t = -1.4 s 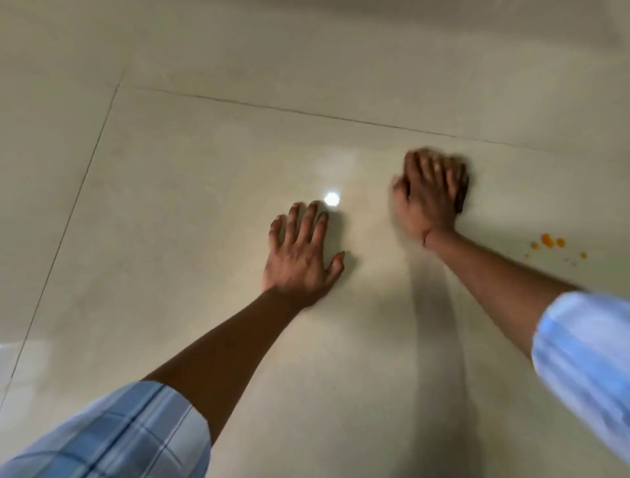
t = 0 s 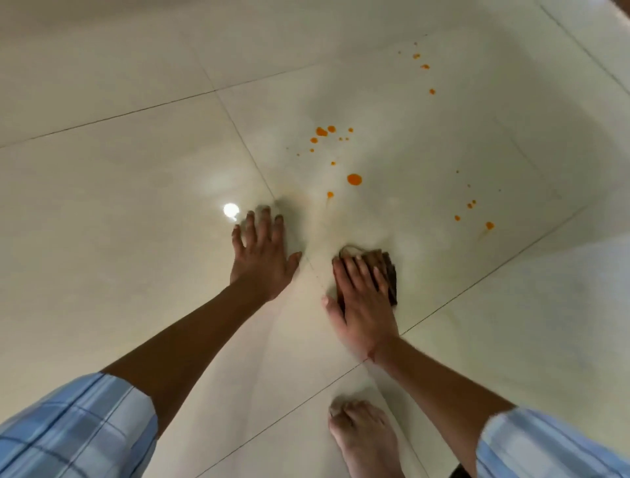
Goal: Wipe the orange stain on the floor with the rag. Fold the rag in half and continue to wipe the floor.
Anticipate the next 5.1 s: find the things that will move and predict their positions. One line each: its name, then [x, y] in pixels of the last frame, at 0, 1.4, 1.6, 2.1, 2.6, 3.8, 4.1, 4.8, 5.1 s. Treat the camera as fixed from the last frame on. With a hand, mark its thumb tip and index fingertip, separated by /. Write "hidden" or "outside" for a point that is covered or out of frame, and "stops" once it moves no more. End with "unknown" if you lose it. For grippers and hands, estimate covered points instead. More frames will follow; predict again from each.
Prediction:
dark brown checked rag: [370, 278] [472, 300] [509, 285] [534, 373] hidden hidden hidden hidden hidden
left hand: [300, 250]/[277, 216] [367, 340]/[381, 258] [366, 342]/[380, 259] [491, 377]/[449, 359] unknown
right hand: [330, 294]/[340, 259] [447, 330]/[439, 293] [469, 279]/[483, 258] [545, 340]/[520, 318] unknown

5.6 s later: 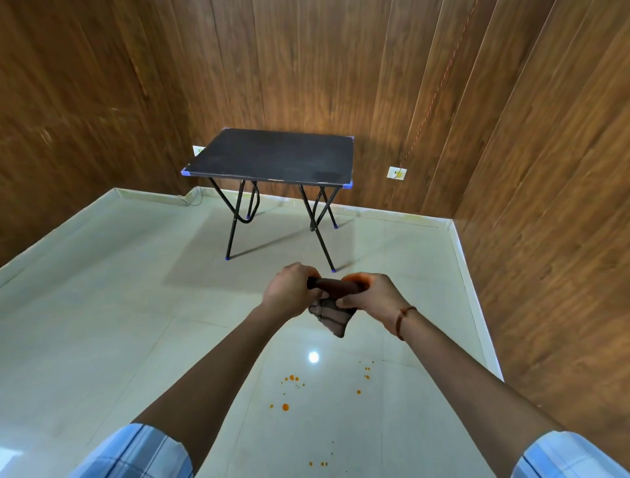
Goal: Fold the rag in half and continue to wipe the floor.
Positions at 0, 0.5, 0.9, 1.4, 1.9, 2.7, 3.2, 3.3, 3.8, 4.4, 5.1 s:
dark brown checked rag: [333, 304] [360, 365] [343, 400] [336, 440] [337, 475] outside [290, 471] [271, 448] [249, 469] [263, 463] [272, 394]
left hand: [320, 289]/[320, 281] [348, 357]/[343, 345] [309, 441]/[303, 438] [296, 462]/[287, 447] [282, 469]/[275, 453] [277, 466]/[267, 453] outside/[223, 475] outside/[223, 476] outside outside/[219, 477] [257, 430]/[247, 421]
right hand: [337, 306]/[339, 288] [365, 365]/[370, 367] [350, 402]/[347, 402] [333, 453]/[325, 437] outside/[323, 471] outside outside/[277, 467] [262, 464]/[261, 442] outside/[236, 467] outside/[249, 461] [264, 406]/[264, 390]

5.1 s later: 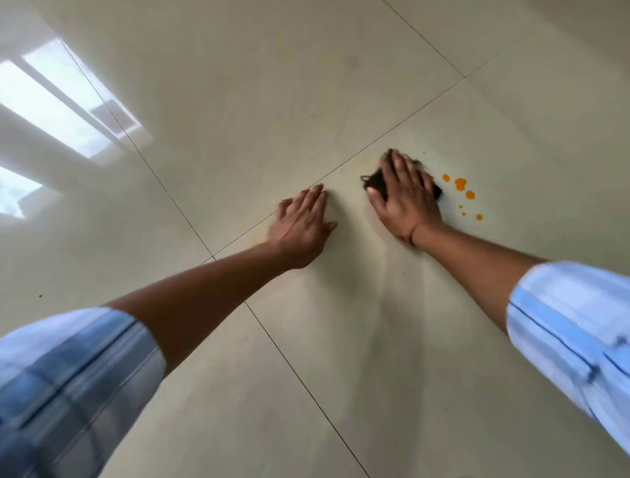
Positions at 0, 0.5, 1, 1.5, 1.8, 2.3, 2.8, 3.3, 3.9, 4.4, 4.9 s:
dark brown checked rag: [400, 182] [435, 151] [467, 183] [440, 260] [516, 255] [523, 249] [518, 261] [566, 278] outside outside [582, 333]
left hand: [331, 220]/[320, 187] [378, 187]/[338, 168] [384, 186]/[342, 167] [385, 186]/[340, 168] [396, 193]/[345, 167] [471, 285]/[447, 212] [462, 292]/[484, 213] [511, 288]/[527, 205] [576, 315]/[568, 222] [576, 318]/[567, 226] [557, 292]/[569, 225]
right hand: [370, 191]/[386, 161] [409, 151]/[427, 126] [438, 182]/[460, 162] [412, 263]/[428, 232] [484, 247]/[506, 227] [497, 260]/[499, 225] [490, 265]/[501, 235] [533, 281]/[548, 250] outside [615, 309]/outside [552, 346]/[563, 304]

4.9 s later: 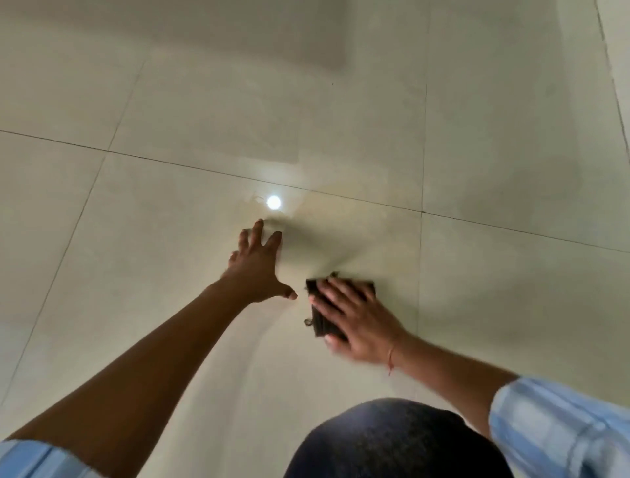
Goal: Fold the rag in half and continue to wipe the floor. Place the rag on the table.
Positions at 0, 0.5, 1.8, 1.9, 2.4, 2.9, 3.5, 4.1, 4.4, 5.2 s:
dark brown checked rag: [340, 306] [250, 224] [128, 354] [145, 350] [120, 233] [140, 265] [262, 225] [150, 350] outside hidden
left hand: [297, 297]/[276, 226] [113, 345]/[69, 315] [17, 472]/outside [47, 435]/outside [146, 389]/[44, 352] [143, 389]/[40, 351] [141, 396]/[135, 304] [52, 397]/[61, 361] unknown
right hand: [327, 336]/[315, 293] [227, 249]/[232, 211] [125, 389]/[95, 355] [137, 389]/[114, 349] [93, 261]/[100, 221] [138, 293]/[117, 262] [243, 246]/[250, 209] [124, 331]/[131, 340] outside unknown

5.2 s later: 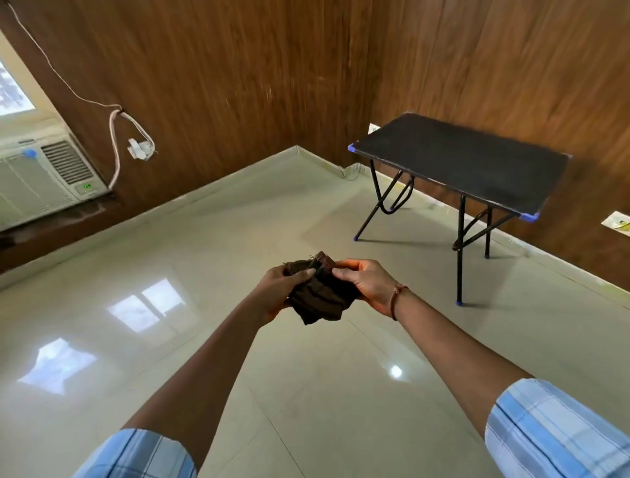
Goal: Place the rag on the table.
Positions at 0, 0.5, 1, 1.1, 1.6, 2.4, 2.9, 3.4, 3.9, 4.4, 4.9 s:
dark brown checked rag: [319, 290] [324, 267] [276, 238] [273, 243] [285, 271] [471, 276] [554, 227] [531, 184] [523, 164] [502, 186] [500, 187]
left hand: [313, 268]/[315, 272] [319, 253]/[319, 255] [260, 204]/[280, 222] [251, 205]/[285, 233] [286, 240]/[294, 248] [455, 262]/[460, 256] [539, 208]/[541, 206] [516, 170]/[522, 173] [512, 159]/[512, 161] [492, 189]/[494, 183] [482, 198]/[493, 187]
right hand: [331, 271]/[328, 267] [343, 248]/[352, 235] [301, 220]/[304, 217] [303, 202]/[296, 208] [313, 244]/[310, 255] [487, 272]/[489, 260] [571, 229]/[572, 228] [543, 184]/[548, 187] [536, 173]/[528, 168] [506, 194]/[503, 194] [497, 197]/[503, 193]

